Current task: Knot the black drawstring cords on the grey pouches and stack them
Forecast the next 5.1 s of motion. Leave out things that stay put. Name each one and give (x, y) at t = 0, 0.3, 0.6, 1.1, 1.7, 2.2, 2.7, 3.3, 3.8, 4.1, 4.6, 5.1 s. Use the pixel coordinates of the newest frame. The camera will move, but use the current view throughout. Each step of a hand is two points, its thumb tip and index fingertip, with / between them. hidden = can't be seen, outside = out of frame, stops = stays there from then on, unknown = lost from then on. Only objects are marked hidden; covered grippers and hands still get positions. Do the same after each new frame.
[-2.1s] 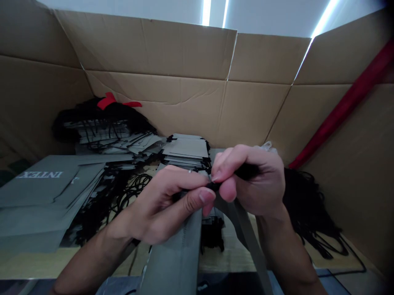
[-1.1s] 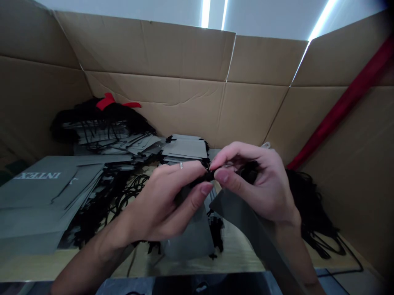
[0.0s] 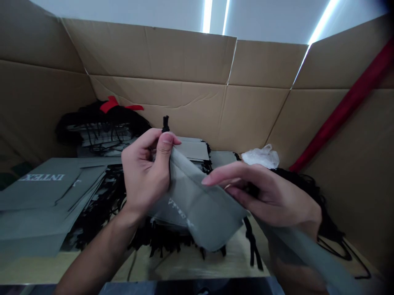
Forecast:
grey INTEX drawstring pouch: (202, 205) (236, 230) (242, 240) (215, 222) (203, 232) (206, 217) (210, 227) (218, 238) (205, 222) (197, 229) (209, 226) (196, 227)
grey INTEX fabric pouch: (305, 258) (306, 260) (293, 252) (277, 241) (257, 239) (249, 238) (259, 248) (268, 251) (250, 246) (251, 247) (242, 237) (236, 234)
left hand: (173, 131)/(178, 147) (185, 138)/(179, 130) (220, 188)/(211, 193) (221, 183)/(222, 173) (227, 180)/(212, 191) (212, 174)/(213, 172) (201, 182)/(218, 188) (205, 176)/(213, 183) (199, 185)/(218, 184) (205, 174)/(212, 179) (202, 195)/(213, 186) (204, 182)/(209, 186)
right hand: (227, 199)/(201, 186) (241, 175)/(226, 179) (222, 179)/(212, 157) (215, 173)/(217, 167) (217, 177)/(219, 173) (216, 173)/(219, 174) (222, 180)/(222, 183) (216, 183)/(219, 180) (220, 180)/(220, 181) (220, 181)/(222, 183) (220, 177)/(217, 183) (215, 182)/(213, 192)

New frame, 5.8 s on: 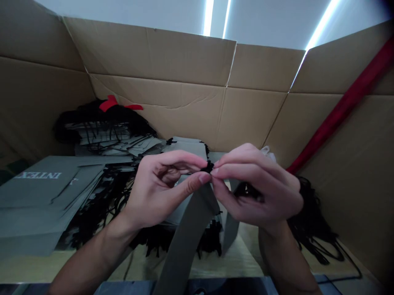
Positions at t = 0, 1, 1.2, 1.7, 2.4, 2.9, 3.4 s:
grey INTEX drawstring pouch: (187, 238) (171, 242) (174, 242) (170, 250) (172, 250) (181, 255) (189, 258)
grey INTEX fabric pouch: (230, 228) (259, 245) (258, 243) (270, 252) (262, 246) (260, 247) (271, 252)
left hand: (218, 187)/(211, 170) (212, 195)/(211, 181) (219, 197)/(214, 180) (214, 187)/(213, 206) (214, 194)/(202, 212) (218, 196)/(212, 218) (209, 194)/(208, 212)
right hand: (217, 175)/(217, 180) (209, 184)/(211, 172) (213, 174)/(217, 178) (206, 203)/(209, 172) (202, 216)/(213, 195) (204, 214)/(219, 197) (206, 236)/(211, 176)

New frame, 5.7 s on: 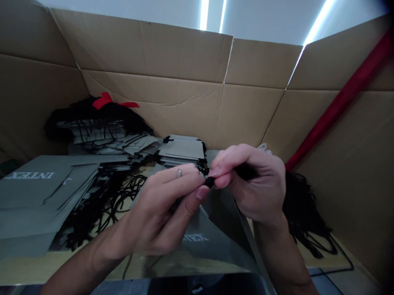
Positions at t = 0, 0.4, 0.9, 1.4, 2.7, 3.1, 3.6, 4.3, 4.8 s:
grey INTEX drawstring pouch: (206, 244) (202, 257) (205, 226) (193, 234) (200, 224) (199, 224) (198, 219) (187, 247) (202, 255)
grey INTEX fabric pouch: (254, 244) (264, 252) (251, 245) (246, 238) (245, 252) (245, 251) (238, 250) (260, 258) (261, 252)
left hand: (206, 193)/(197, 212) (209, 197)/(196, 219) (206, 180)/(208, 190) (204, 175)/(205, 190) (194, 178)/(205, 182) (192, 178)/(206, 185) (199, 173)/(200, 177) (214, 194)/(205, 211) (210, 205)/(205, 218)
right hand: (204, 182)/(213, 181) (198, 223)/(207, 185) (200, 184)/(215, 167) (202, 183)/(206, 168) (213, 179)/(212, 179) (212, 182)/(212, 183) (212, 181)/(213, 181) (193, 215)/(206, 191) (194, 217)/(209, 195)

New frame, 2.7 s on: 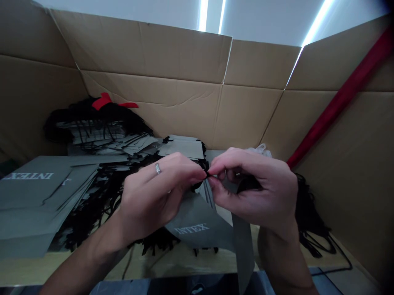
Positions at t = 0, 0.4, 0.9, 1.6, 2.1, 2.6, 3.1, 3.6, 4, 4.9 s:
grey INTEX drawstring pouch: (200, 223) (199, 222) (198, 218) (187, 246) (201, 254) (183, 272) (179, 266) (182, 273) (171, 254) (174, 251)
grey INTEX fabric pouch: (244, 250) (244, 249) (238, 248) (258, 255) (260, 250) (257, 249) (250, 244) (244, 249) (262, 243) (233, 238)
left hand: (194, 178)/(205, 181) (192, 178)/(206, 184) (199, 172)/(200, 177) (214, 193)/(204, 210) (210, 204)/(205, 217) (207, 208)/(197, 233) (209, 200)/(198, 226) (207, 209)/(206, 239) (203, 190)/(193, 223) (209, 180)/(200, 201)
right hand: (213, 179)/(212, 178) (212, 181)/(212, 182) (211, 180)/(213, 180) (193, 213)/(205, 190) (194, 216)/(209, 194) (199, 233)/(219, 200) (192, 238)/(207, 201) (223, 207)/(219, 197) (227, 220)/(216, 173) (202, 173)/(208, 184)

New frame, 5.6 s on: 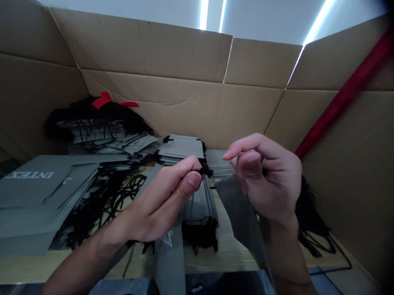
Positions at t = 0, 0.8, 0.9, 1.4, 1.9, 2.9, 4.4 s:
grey INTEX drawstring pouch: (171, 250) (185, 246) (186, 246) (214, 237) (188, 145) (186, 180) (180, 198)
grey INTEX fabric pouch: (243, 220) (227, 226) (225, 226) (237, 228) (248, 230) (248, 217) (247, 212)
left hand: (204, 174)/(194, 195) (210, 176)/(207, 193) (211, 179)/(205, 198) (202, 185)/(206, 176) (183, 149)/(189, 143) (154, 184)/(150, 181) (164, 197)/(162, 189)
right hand: (227, 156)/(221, 163) (199, 179)/(207, 175) (198, 181)/(207, 177) (229, 144)/(236, 150) (214, 151)/(214, 161) (205, 162)/(215, 167) (211, 168)/(214, 167)

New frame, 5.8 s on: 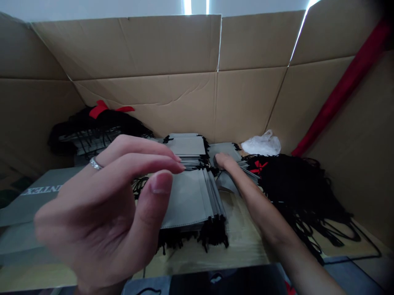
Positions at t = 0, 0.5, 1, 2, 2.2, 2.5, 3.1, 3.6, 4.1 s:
grey INTEX fabric pouch: (228, 182) (228, 185) (230, 189) (252, 239) (248, 231) (253, 232) (262, 238) (253, 242) (259, 248)
grey drawstring pouch: (223, 151) (223, 151) (220, 161) (206, 201) (208, 203) (207, 207) (207, 227) (202, 232) (210, 222)
left hand: (155, 162)/(177, 172) (181, 166)/(198, 175) (197, 161)/(200, 169) (200, 168)/(202, 185) (203, 171)/(211, 180) (205, 172)/(210, 177) (207, 180)/(205, 198) (200, 170)/(190, 194) (205, 174)/(206, 168)

